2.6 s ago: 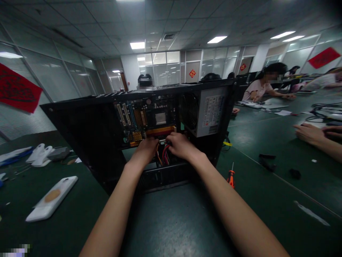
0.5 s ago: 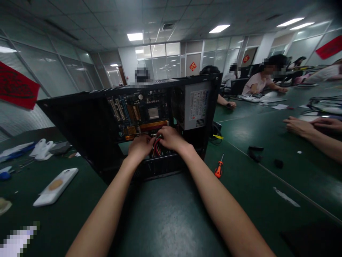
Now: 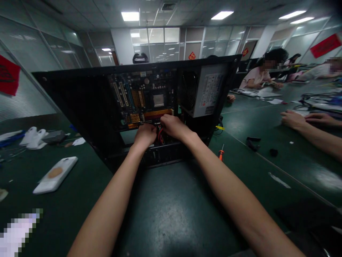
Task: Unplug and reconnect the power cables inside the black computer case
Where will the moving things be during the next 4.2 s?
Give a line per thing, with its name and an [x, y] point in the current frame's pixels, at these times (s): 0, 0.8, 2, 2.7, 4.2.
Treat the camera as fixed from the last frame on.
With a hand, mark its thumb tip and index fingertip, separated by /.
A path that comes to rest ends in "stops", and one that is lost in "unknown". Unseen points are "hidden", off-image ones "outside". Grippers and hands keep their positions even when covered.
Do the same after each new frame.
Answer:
left hand: [156, 129]/[156, 131] [156, 126]/[154, 125] [155, 125]/[156, 126] [153, 125]/[154, 127] [147, 140]/[145, 149]
right hand: [164, 126]/[161, 125] [163, 127]/[162, 122] [166, 124]/[165, 125] [165, 122]/[164, 124] [173, 146]/[180, 144]

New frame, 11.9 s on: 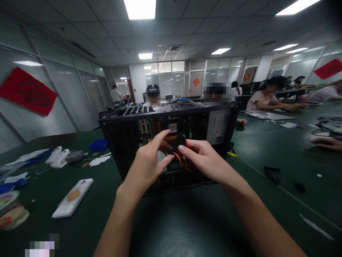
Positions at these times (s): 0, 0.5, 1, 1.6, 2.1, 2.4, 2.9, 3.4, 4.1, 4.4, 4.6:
multicolored power cable bundle with black connector: [181, 152] [183, 163] [187, 162] [187, 162] [184, 163] [182, 161] [183, 154] [180, 150] [178, 156] stops
left hand: [172, 156]/[169, 130] [173, 165]/[183, 149] [175, 165]/[182, 148] [178, 164]/[185, 148] [178, 164]/[184, 144] [177, 164]/[181, 144] [176, 151]/[178, 136] [171, 149]/[173, 142] stops
right hand: [177, 148]/[177, 157] [194, 153]/[192, 156] [253, 142]/[239, 138] [182, 160]/[176, 143] [179, 158]/[173, 141] [178, 159]/[171, 139] [177, 148]/[179, 123] [185, 141]/[176, 128] [188, 150]/[185, 147] [186, 152]/[185, 151] [185, 154]/[184, 153]

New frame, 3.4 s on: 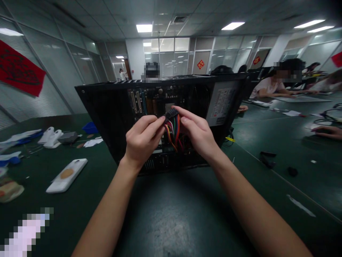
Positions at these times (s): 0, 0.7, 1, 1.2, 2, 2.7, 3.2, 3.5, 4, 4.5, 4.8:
multicolored power cable bundle with black connector: [173, 128] [173, 139] [172, 139] [171, 140] [170, 143] [169, 142] stops
left hand: [163, 128]/[165, 120] [166, 131]/[169, 130] [166, 130]/[168, 130] [166, 130]/[168, 128] [165, 133]/[165, 133] [164, 133]/[162, 134] [164, 134]/[163, 139] [164, 134]/[162, 138] [165, 134]/[164, 137] [164, 132]/[165, 132] [164, 132]/[164, 131]
right hand: [180, 118]/[170, 104] [184, 133]/[180, 130] [181, 135]/[180, 134] [180, 137]/[180, 136] [178, 141]/[178, 140] [178, 139]/[174, 136] [172, 132]/[169, 131] [172, 132]/[170, 133] [172, 132]/[170, 130] [173, 132]/[172, 131] [176, 133]/[172, 131]

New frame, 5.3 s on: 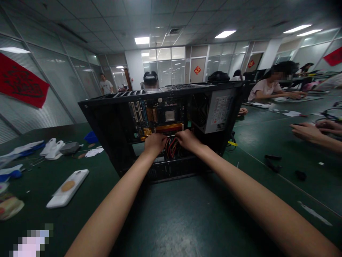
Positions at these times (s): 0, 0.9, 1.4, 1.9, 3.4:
left hand: [166, 139]/[166, 139] [162, 143]/[165, 145] [165, 173]/[160, 160] [164, 178]/[161, 160] unknown
right hand: [177, 138]/[174, 138] [180, 140]/[180, 140] [191, 158]/[196, 158] [194, 160]/[196, 156] unknown

